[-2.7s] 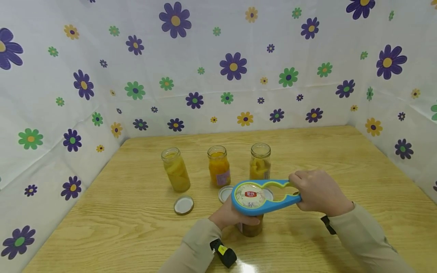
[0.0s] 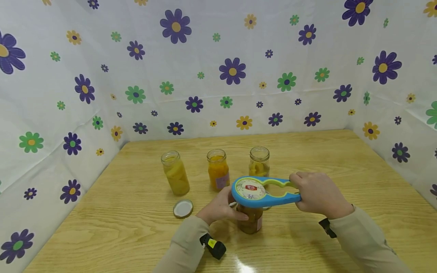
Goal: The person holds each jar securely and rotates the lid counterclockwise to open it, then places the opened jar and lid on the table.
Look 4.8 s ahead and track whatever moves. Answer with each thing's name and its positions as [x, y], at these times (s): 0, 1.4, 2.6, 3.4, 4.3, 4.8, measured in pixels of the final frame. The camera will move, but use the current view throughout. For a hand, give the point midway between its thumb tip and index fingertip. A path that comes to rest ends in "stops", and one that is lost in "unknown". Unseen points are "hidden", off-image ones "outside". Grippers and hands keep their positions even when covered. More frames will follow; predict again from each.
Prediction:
glass jar of dark brown fruit: [250, 216] [250, 217] [252, 213] [273, 210] [290, 183] [291, 174]
white jar lid with red logo: [250, 189] [249, 189] [257, 183] hidden hidden hidden
blue and green jar opener: [268, 192] [268, 191] [277, 187] [310, 165] [340, 155] [343, 155]
left hand: [243, 197] [243, 197] [244, 195] [264, 199] [280, 177] [281, 168]
right hand: [287, 189] [285, 188] [294, 187] [324, 175] [350, 173] unknown

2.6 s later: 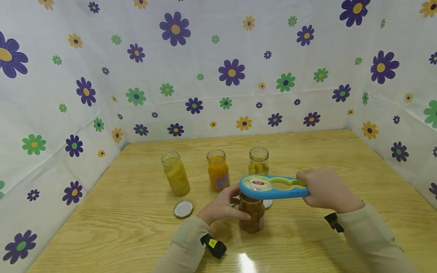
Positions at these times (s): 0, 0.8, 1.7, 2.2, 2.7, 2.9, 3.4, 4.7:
glass jar of dark brown fruit: [252, 213] [273, 210] [289, 183] [290, 174] [292, 169] stops
white jar lid with red logo: [257, 184] hidden hidden hidden hidden hidden hidden [299, 199]
blue and green jar opener: [277, 187] [309, 165] [339, 154] [342, 154] [345, 155] [346, 155] [336, 159] [321, 199]
left hand: [244, 195] [263, 199] [280, 177] [280, 168] [283, 162] [282, 161] [272, 173] [238, 187]
right hand: [293, 186] [323, 175] [349, 172] unknown

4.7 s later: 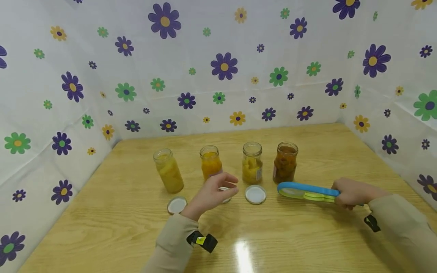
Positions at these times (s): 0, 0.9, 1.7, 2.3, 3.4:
blue and green jar opener: [313, 193] [316, 193] [314, 200] [311, 191] [321, 164]
right hand: [326, 199] [323, 197] [322, 201] [314, 194] [317, 166]

